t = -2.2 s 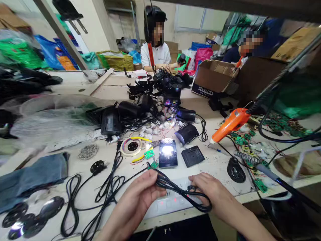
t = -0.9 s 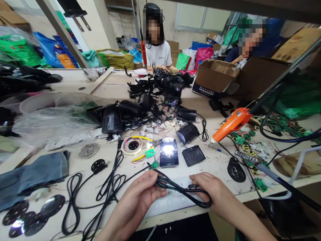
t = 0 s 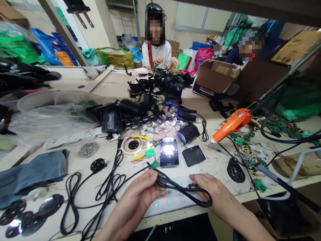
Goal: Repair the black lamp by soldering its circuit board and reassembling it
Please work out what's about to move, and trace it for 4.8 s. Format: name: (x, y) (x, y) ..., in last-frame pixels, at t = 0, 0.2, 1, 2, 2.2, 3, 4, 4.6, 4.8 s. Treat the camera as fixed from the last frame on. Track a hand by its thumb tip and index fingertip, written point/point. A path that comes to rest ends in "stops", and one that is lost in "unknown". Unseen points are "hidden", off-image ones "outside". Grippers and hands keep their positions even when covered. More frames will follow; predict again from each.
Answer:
black power cord: (178, 187) (178, 188) (181, 190) (88, 197) (102, 205) (106, 188) stops
small wired green circuit board: (155, 164) (155, 164) (155, 164) (155, 164) (155, 164) (149, 158) (151, 160) (178, 162) (177, 163)
left hand: (161, 174)/(163, 174) (160, 174)/(164, 175) (164, 174)/(166, 181) (124, 165)/(125, 148) (121, 167)/(121, 159) (146, 163)/(145, 163) (148, 163)/(151, 160) (164, 163)/(162, 151) (172, 166)/(166, 144)
right hand: (196, 187)/(191, 187) (197, 187)/(191, 186) (200, 190)/(190, 188) outside outside (187, 162)/(183, 165) (150, 166)/(154, 161) (184, 163)/(179, 162) (184, 162)/(177, 163)

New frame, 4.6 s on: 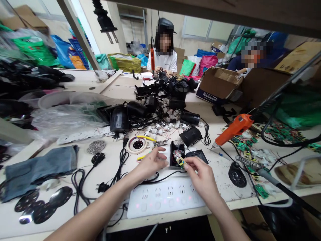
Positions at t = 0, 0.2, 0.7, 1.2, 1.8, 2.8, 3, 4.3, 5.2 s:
black power cord: (113, 182) (113, 182) (113, 182) (113, 182) (113, 182) (119, 191) (127, 182) (142, 187) (140, 183)
black lamp body: (177, 154) (178, 153) (178, 151) (167, 149) (144, 151) (95, 148) (96, 151) (115, 152) (128, 148)
small wired green circuit board: (181, 162) (180, 163) (175, 162) (166, 164) (149, 165) (119, 161) (117, 162) (131, 163) hidden
left hand: (168, 163)/(165, 151) (174, 166)/(169, 146) (172, 165)/(169, 146) (160, 167)/(167, 151) (151, 171)/(152, 157) (121, 158)/(121, 154) (121, 159)/(121, 152) (136, 162)/(129, 153) (141, 157)/(139, 154)
right hand: (186, 164)/(182, 163) (187, 163)/(180, 163) (185, 161)/(176, 161) (175, 162)/(164, 163) (158, 168)/(147, 168) (137, 168)/(131, 171) (141, 165)/(135, 160) (142, 159)/(140, 162) (148, 168)/(141, 157)

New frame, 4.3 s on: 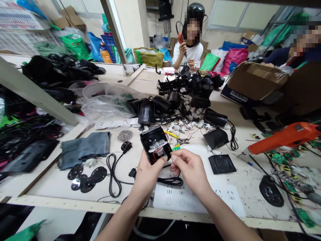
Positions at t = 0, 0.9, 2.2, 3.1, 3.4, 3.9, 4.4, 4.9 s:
black power cord: (168, 181) (170, 176) (175, 190) stops
black lamp body: (155, 145) (167, 143) (178, 151) (174, 151) (175, 152) (177, 148) (175, 149) (176, 151)
small wired green circuit board: (160, 156) hidden hidden hidden hidden (176, 158) stops
left hand: (166, 156)/(158, 146) (172, 152)/(169, 149) (186, 170)/(181, 157) (184, 167)/(180, 156) (185, 164)/(180, 154) (181, 152)/(180, 148) (166, 140)/(177, 143) (165, 142)/(179, 144)
right hand: (173, 155)/(169, 157) (181, 165)/(173, 153) (183, 152)/(180, 158) (176, 154)/(173, 154) (187, 149)/(178, 141) (211, 141)/(221, 129) (210, 143)/(220, 130) (191, 143)/(185, 142)

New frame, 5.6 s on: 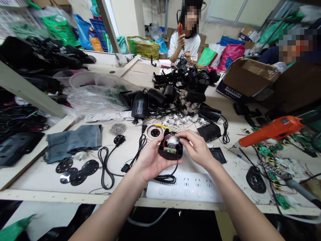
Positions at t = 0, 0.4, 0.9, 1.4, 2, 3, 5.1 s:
black lamp body: (171, 145) (171, 147) (173, 149) (174, 150) (176, 154) (181, 155) (179, 160)
small wired green circuit board: (170, 151) (169, 153) (170, 155) (172, 156) (173, 158) (179, 161) hidden
left hand: (164, 135)/(175, 139) (169, 135)/(178, 141) (171, 136)/(177, 141) (173, 139)/(180, 145) (174, 140)/(182, 148) (177, 140)/(188, 150) unknown
right hand: (182, 139)/(175, 138) (183, 140)/(174, 139) (186, 142)/(175, 141) (187, 141)/(181, 142) (185, 144)/(183, 146) (188, 145)/(186, 146) (183, 153)/(188, 155)

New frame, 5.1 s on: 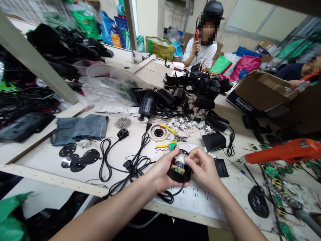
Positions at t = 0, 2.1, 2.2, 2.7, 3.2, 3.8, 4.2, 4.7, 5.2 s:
black lamp body: (180, 166) (179, 158) (179, 155) (173, 147) (174, 147) (174, 144) (170, 143) (171, 139) (172, 138)
small wired green circuit board: hidden (177, 162) (176, 160) (171, 155) (171, 154) (170, 156) (168, 152) (169, 145) (172, 146)
curved black lamp cover: (214, 141) (214, 141) (214, 141) (214, 141) (214, 141) (210, 138) (212, 139) (189, 132) (190, 133)
right hand: (185, 159)/(189, 162) (192, 153)/(185, 150) (195, 149)/(188, 144) (195, 154)/(189, 153) (214, 145)/(209, 128) (207, 141)/(220, 132) (208, 141)/(220, 132) (193, 140)/(193, 118) (196, 144)/(193, 121)

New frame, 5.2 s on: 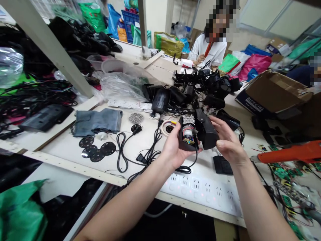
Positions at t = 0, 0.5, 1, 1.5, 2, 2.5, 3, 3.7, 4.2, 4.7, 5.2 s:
black lamp body: (188, 133) (189, 135) (189, 134) (189, 134) (190, 135) (190, 135) (192, 136) (197, 135) (199, 135) stops
curved black lamp cover: (206, 130) (201, 131) (198, 132) (198, 134) (198, 134) (198, 133) (200, 134) (202, 133) (204, 133) stops
left hand: (179, 124)/(193, 129) (180, 125)/(193, 128) (182, 126)/(195, 130) (183, 127)/(198, 131) (184, 127)/(198, 132) (183, 126)/(198, 131) (184, 126)/(200, 132) (190, 127)/(205, 131) (191, 126)/(206, 130) stops
right hand: (216, 140)/(210, 118) (206, 142)/(205, 120) (201, 144)/(200, 122) (201, 147)/(200, 123) (200, 145)/(199, 123) (200, 147)/(199, 123) (203, 149)/(200, 124) (207, 144)/(206, 122) (208, 146)/(208, 122) stops

